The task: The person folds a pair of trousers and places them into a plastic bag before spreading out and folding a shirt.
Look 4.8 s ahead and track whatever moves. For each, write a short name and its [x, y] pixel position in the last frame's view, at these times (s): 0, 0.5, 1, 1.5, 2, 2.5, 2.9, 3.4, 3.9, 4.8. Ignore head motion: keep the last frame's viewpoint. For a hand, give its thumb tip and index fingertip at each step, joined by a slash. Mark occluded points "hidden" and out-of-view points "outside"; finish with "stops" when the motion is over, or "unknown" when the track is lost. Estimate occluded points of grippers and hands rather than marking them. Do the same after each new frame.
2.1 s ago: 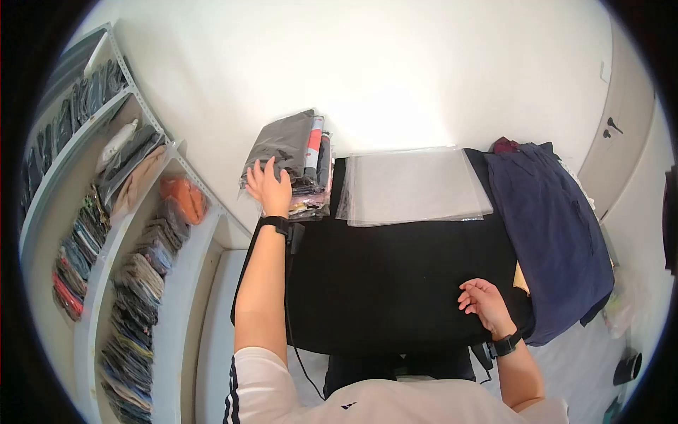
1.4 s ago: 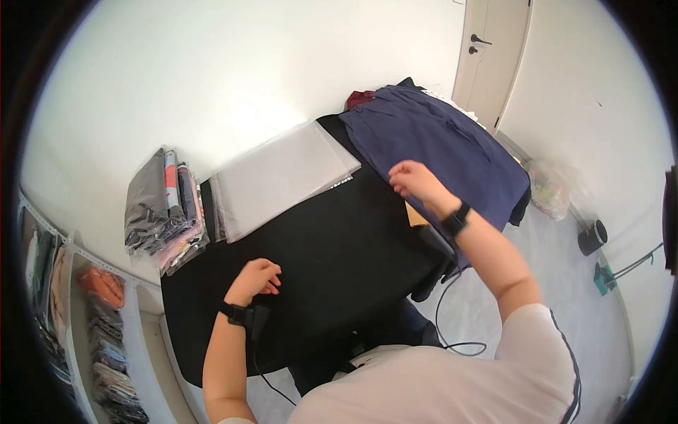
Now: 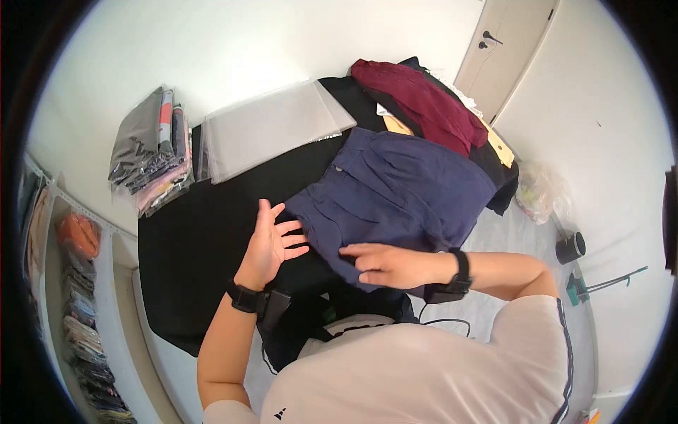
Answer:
navy blue trousers: [397, 201] [375, 212] [384, 200] [484, 212] [500, 236] [526, 204] [524, 207] [507, 251] [495, 228] [453, 208]
left hand: [263, 199]/[285, 208] [303, 205]/[305, 202] [320, 185]/[325, 174] [491, 173]/[482, 155] [507, 155]/[497, 159] [542, 199]/[529, 196] [540, 202]/[532, 207] [536, 213]/[528, 204] [554, 203]/[547, 189] outside
right hand: [362, 281]/[364, 277] [372, 139]/[370, 137] [408, 124]/[417, 118] [591, 201]/[580, 190] [584, 221]/[570, 219] [532, 225]/[537, 214] [503, 242]/[539, 213] [536, 254]/[554, 230] [496, 268]/[502, 254] [492, 272]/[497, 262]

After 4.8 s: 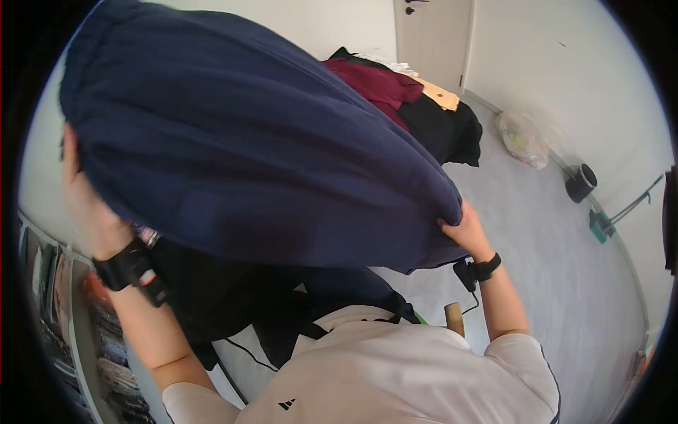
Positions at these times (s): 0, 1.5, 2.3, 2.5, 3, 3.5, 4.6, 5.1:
navy blue trousers: [270, 154] [260, 210] [254, 189] [255, 193] [268, 206] [271, 218] [261, 218] [251, 220]
left hand: [76, 127]/[100, 108] [135, 313]/[131, 302] [263, 230]/[246, 201] [222, 249]/[216, 224] [208, 278]/[206, 263] [227, 296]/[226, 276] [234, 295]/[234, 274] [232, 282]/[228, 262]
right hand: [441, 219]/[445, 206] [370, 158]/[367, 146] [324, 51]/[331, 63] [356, 67]/[354, 72] [383, 97]/[379, 97] [395, 140]/[402, 142] [372, 123]/[384, 119] [365, 84]/[373, 82]

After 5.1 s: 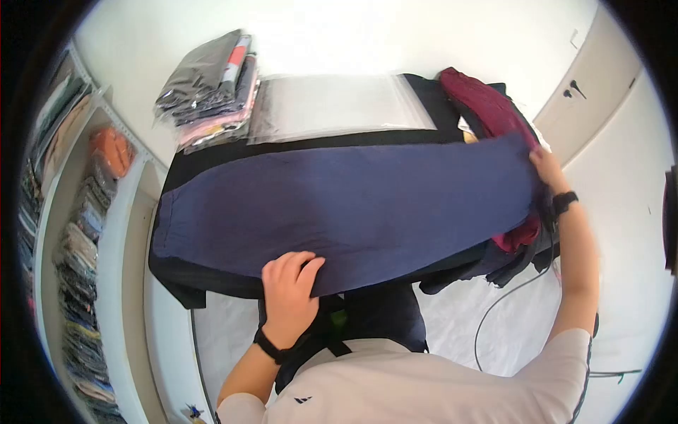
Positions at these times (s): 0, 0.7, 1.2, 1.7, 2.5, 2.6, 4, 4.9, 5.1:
navy blue trousers: [355, 212] [331, 226] [344, 226] [333, 223] [360, 232] [362, 229] [312, 220] [324, 204] [329, 201]
left hand: [304, 284]/[316, 262] [308, 288]/[318, 273] [312, 279]/[305, 267] [268, 198]/[261, 174] [299, 289]/[325, 274] [297, 291]/[318, 274] [282, 296]/[285, 264] [286, 232]/[275, 246] [286, 233]/[276, 246]
right hand: [529, 152]/[534, 154] [520, 202]/[522, 194] [324, 293]/[317, 270] [340, 310]/[327, 293] [403, 281]/[391, 259] [419, 277]/[412, 253] [352, 284]/[337, 267] [398, 230]/[407, 233] [406, 229]/[411, 224]

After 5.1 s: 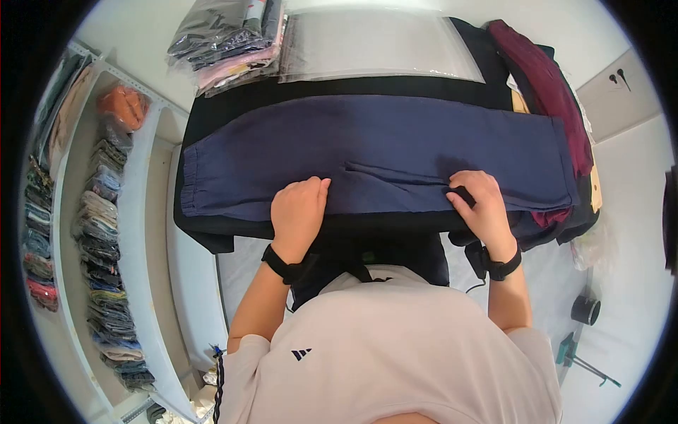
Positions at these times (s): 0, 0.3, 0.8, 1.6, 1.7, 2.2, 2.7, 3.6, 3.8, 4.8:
navy blue trousers: [376, 152] [377, 153] [367, 153] [351, 152] [357, 153] [414, 146] [430, 151] [412, 146] [399, 149] [411, 155]
left hand: [327, 183]/[315, 196] [326, 183]/[314, 198] [324, 181]/[314, 195] [236, 205]/[245, 182] [288, 215]/[306, 188] [370, 197]/[370, 165] stops
right hand: [454, 190]/[459, 186] [446, 193]/[454, 186] [413, 175]/[425, 169] [383, 172]/[398, 179] [380, 174]/[396, 180] [438, 180]/[451, 182] [571, 193]/[570, 196] [586, 170]/[583, 158] [541, 167]/[547, 150] [574, 186]/[565, 177]

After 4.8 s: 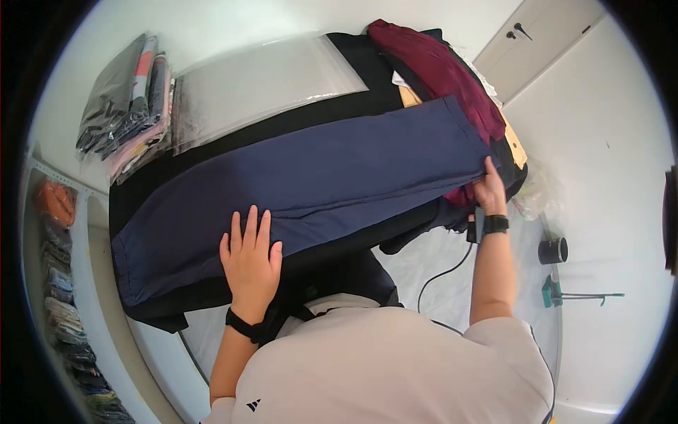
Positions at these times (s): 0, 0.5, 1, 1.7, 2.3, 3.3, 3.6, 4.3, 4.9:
navy blue trousers: [307, 189] [314, 183] [300, 190] [297, 193] [279, 196] [241, 212] [232, 215] [222, 217] [266, 198]
right hand: [489, 154]/[476, 149] [470, 148]/[470, 134] [386, 210]/[373, 175] [358, 225]/[354, 190] [420, 188]/[436, 178] [311, 246]/[275, 226] [322, 238]/[294, 211] [307, 237]/[270, 235] [364, 186]/[359, 172]

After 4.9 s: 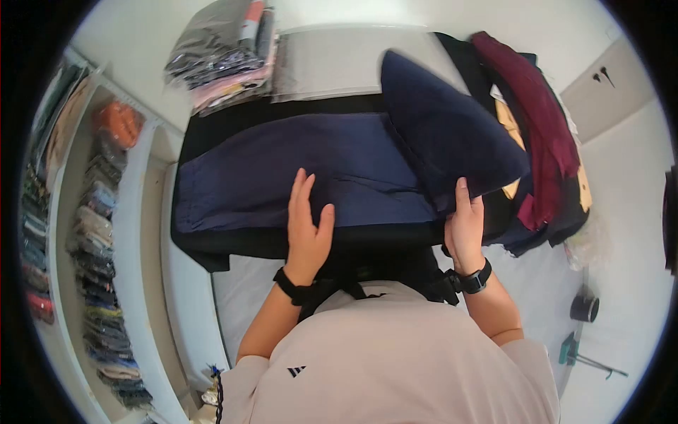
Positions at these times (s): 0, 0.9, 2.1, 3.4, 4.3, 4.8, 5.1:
navy blue trousers: [366, 164] [377, 171] [379, 170] [376, 171] [310, 172] stops
left hand: [327, 207]/[311, 176] [341, 214]/[354, 185] [340, 214]/[354, 185] [341, 215]/[352, 185] [291, 193]/[284, 173] [301, 203]/[296, 179] [304, 202]/[298, 180]
right hand: [461, 179]/[456, 166] [453, 192]/[465, 171] [470, 162]/[462, 132] [451, 198]/[453, 182] [384, 215]/[354, 194] [397, 216]/[369, 194] [401, 214]/[375, 192]

